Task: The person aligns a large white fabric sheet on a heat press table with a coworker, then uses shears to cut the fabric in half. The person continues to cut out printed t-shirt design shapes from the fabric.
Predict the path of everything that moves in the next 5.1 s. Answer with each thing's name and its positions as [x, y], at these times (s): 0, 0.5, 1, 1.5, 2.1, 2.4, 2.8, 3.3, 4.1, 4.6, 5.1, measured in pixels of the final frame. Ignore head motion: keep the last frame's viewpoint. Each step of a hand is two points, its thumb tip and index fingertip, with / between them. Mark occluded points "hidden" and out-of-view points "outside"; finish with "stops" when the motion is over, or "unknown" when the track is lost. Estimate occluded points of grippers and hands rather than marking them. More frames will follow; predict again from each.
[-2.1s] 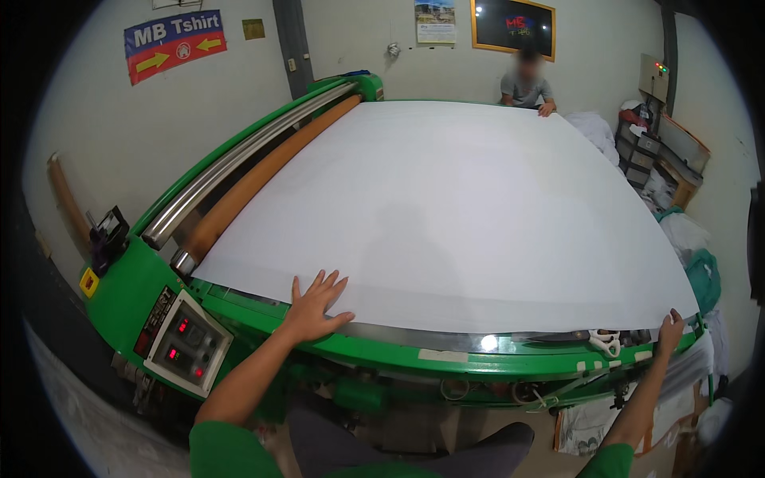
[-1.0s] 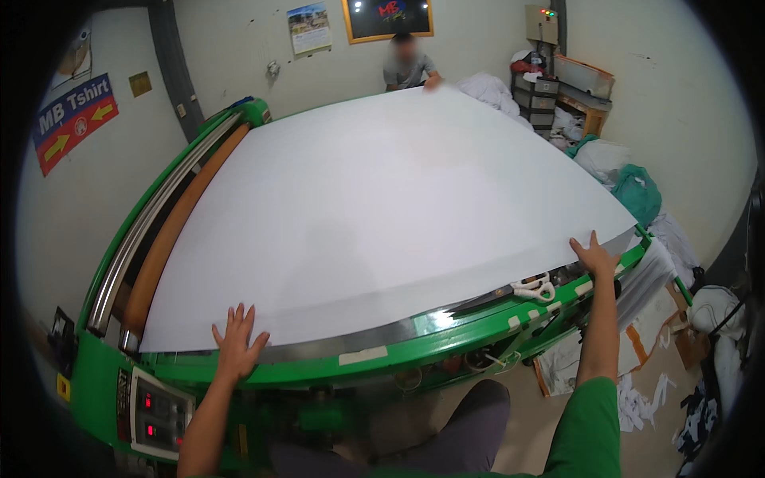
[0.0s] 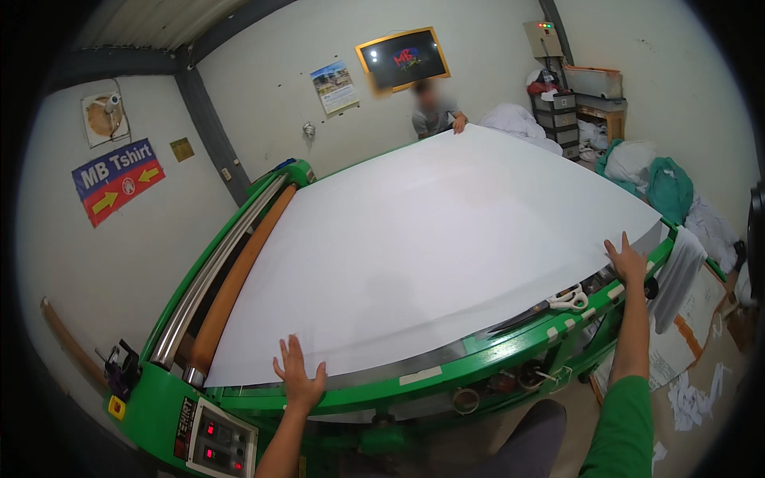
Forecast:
large white fabric sheet: [412, 245] [426, 249] [437, 244] [439, 242] [422, 250] [421, 249] [412, 244] [404, 245] stops
left hand: [322, 366]/[297, 337] [359, 308]/[343, 264] [400, 253]/[363, 213] [411, 235]/[380, 197] [386, 231]/[345, 203] [393, 225]/[350, 197] [392, 219]/[342, 182] [394, 218]/[346, 184] [394, 219]/[360, 189] [375, 213]/[306, 188] [386, 217]/[333, 190]

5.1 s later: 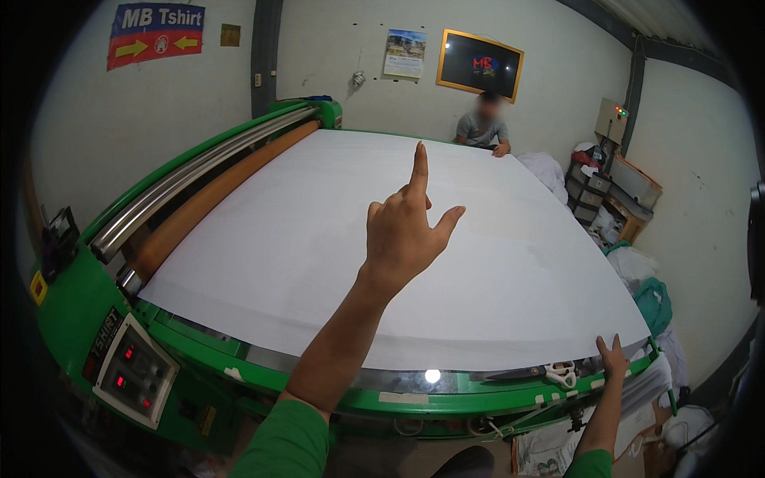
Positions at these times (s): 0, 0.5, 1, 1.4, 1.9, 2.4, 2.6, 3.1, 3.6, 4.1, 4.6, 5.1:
large white fabric sheet: [410, 239] [411, 238] [412, 238] [412, 237] [445, 247] [453, 251] [453, 253] [452, 254] [458, 253] [410, 249] stops
left hand: [456, 216]/[412, 153] [460, 220]/[423, 161] [463, 221]/[430, 171] [466, 228]/[442, 209] [462, 297]/[456, 253] [457, 297]/[450, 252] [458, 296]/[451, 251] [456, 296]/[445, 256] [456, 295]/[443, 263] [368, 368]/[364, 327] [345, 359]/[344, 325] [360, 377]/[348, 333]

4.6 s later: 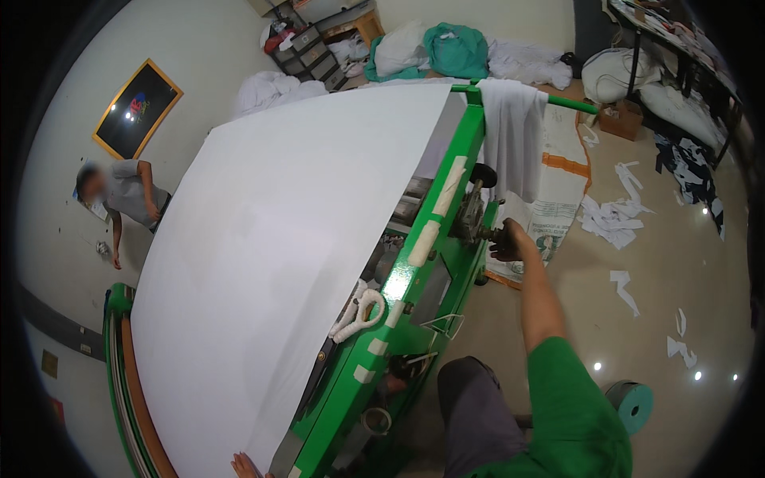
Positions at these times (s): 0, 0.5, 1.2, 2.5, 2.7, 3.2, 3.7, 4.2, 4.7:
black adjustment knob: [502, 239] [505, 241] [494, 242] [513, 227] [508, 238] [508, 232] [495, 250] [499, 254] [499, 240]
left hand: [269, 473]/[244, 454] [283, 476]/[248, 458] [288, 470]/[249, 456] [275, 451]/[242, 442] [193, 423]/[181, 425] [221, 430]/[207, 434] [220, 431]/[206, 434] [234, 438]/[218, 435] [225, 436]/[210, 429]
right hand: [507, 217]/[495, 239] [501, 232]/[505, 229] [497, 229]/[502, 223] [506, 206]/[512, 199] [494, 215]/[499, 205] [501, 215]/[503, 206] [503, 233]/[511, 222] [499, 251]/[508, 233] [515, 215]/[517, 220]

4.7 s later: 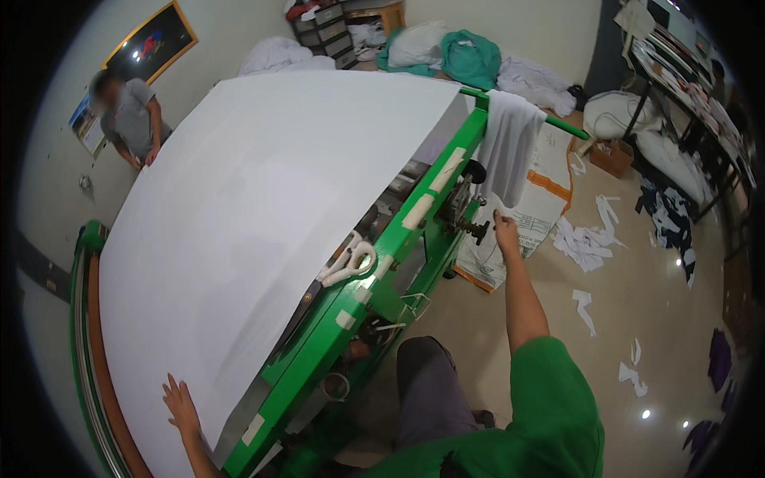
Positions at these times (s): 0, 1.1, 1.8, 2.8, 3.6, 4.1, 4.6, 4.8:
white-handled shears: [325, 277] [325, 277] [362, 315] [271, 425] [264, 421] [259, 418] [261, 422] [266, 422]
left hand: [184, 383]/[169, 376] [190, 378]/[174, 371] [220, 396]/[203, 377] [259, 416]/[246, 398] [253, 405]/[241, 378] [250, 411]/[238, 384] [251, 419]/[236, 388] [252, 419]/[238, 389]
right hand: [497, 216]/[498, 221] [407, 297]/[407, 289] [420, 318]/[375, 295] [286, 446]/[290, 425] [273, 439]/[283, 413] [266, 440]/[279, 413] [263, 445]/[280, 416] [271, 448]/[285, 417]

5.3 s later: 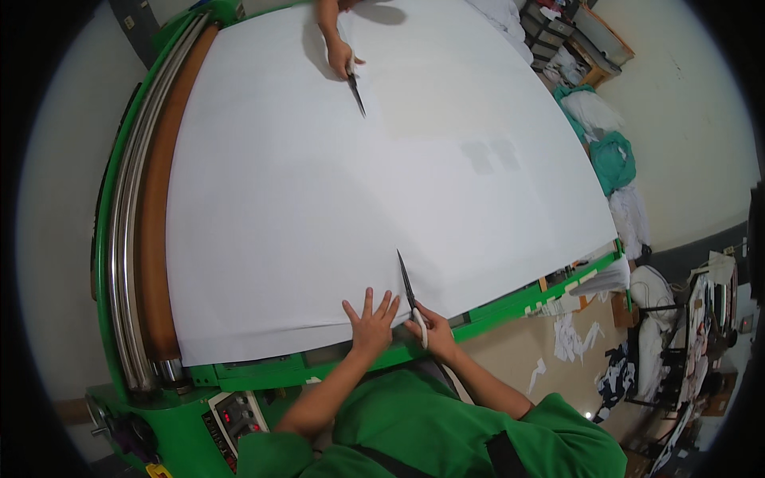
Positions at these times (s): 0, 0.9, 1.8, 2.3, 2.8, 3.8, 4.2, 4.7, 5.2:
large white fabric sheet: [365, 173] [365, 173] [270, 184] [267, 188] [267, 171] [261, 169] [274, 166] stops
white fabric half piece: hidden hidden [473, 115] [473, 115] [473, 115] [473, 115] [473, 115] [486, 123] [476, 113]
white-handled shears: [412, 301] [390, 224] [417, 186] [459, 197] [431, 209] [424, 197] stops
left hand: [385, 322]/[396, 298] [384, 329]/[397, 304] [391, 334]/[404, 307] [420, 341]/[411, 307] [427, 349]/[417, 312] [285, 263]/[269, 241] [286, 239]/[251, 221] [296, 249]/[260, 219] [286, 246]/[260, 225]
right hand: [405, 322]/[412, 302] [387, 240]/[392, 234] [419, 198]/[424, 188] [459, 226]/[469, 204] [432, 249]/[438, 224] [301, 183]/[305, 149] [357, 132]/[365, 113] [441, 115]/[448, 117] [261, 171]/[267, 142]

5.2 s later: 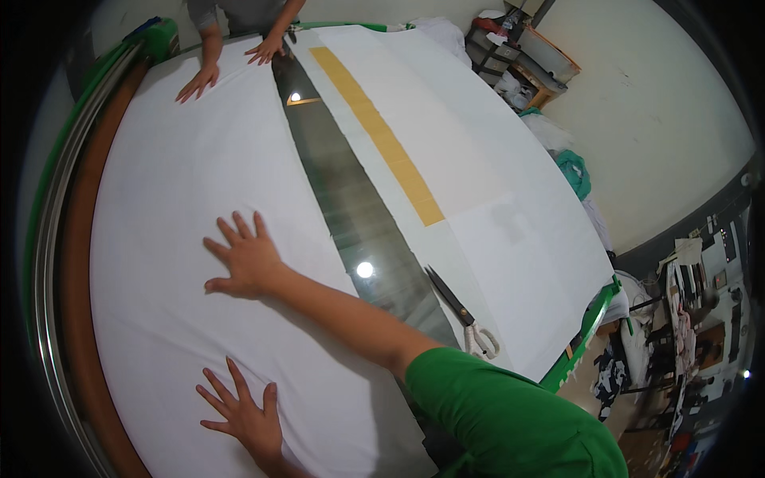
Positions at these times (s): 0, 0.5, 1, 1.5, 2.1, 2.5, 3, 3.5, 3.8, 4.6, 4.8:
large white fabric sheet: [215, 257] [214, 255] [221, 251] [221, 260] [212, 261] [178, 326] [182, 336] [177, 330] [180, 333] [169, 359] [172, 351]
white fabric half piece: [508, 185] [508, 185] [531, 185] [538, 177] [527, 160] [483, 174] [483, 174] hidden hidden hidden hidden
left hand: [272, 390]/[227, 365] [279, 397]/[230, 366] [264, 396]/[223, 367] [255, 395]/[217, 366] [281, 399]/[225, 372] [300, 393]/[242, 367] [303, 391]/[244, 365] [302, 394]/[241, 367] [295, 393]/[223, 371] [245, 419]/[192, 407] [261, 424]/[195, 406]
right hand: [209, 289]/[209, 239] [224, 273]/[226, 234] [511, 231]/[513, 231] [543, 214]/[543, 215] [514, 213]/[520, 207] [204, 261]/[203, 212] [211, 244]/[216, 205] [220, 255]/[220, 206] [218, 259]/[219, 206] [209, 237]/[223, 197] [192, 201]/[201, 162]

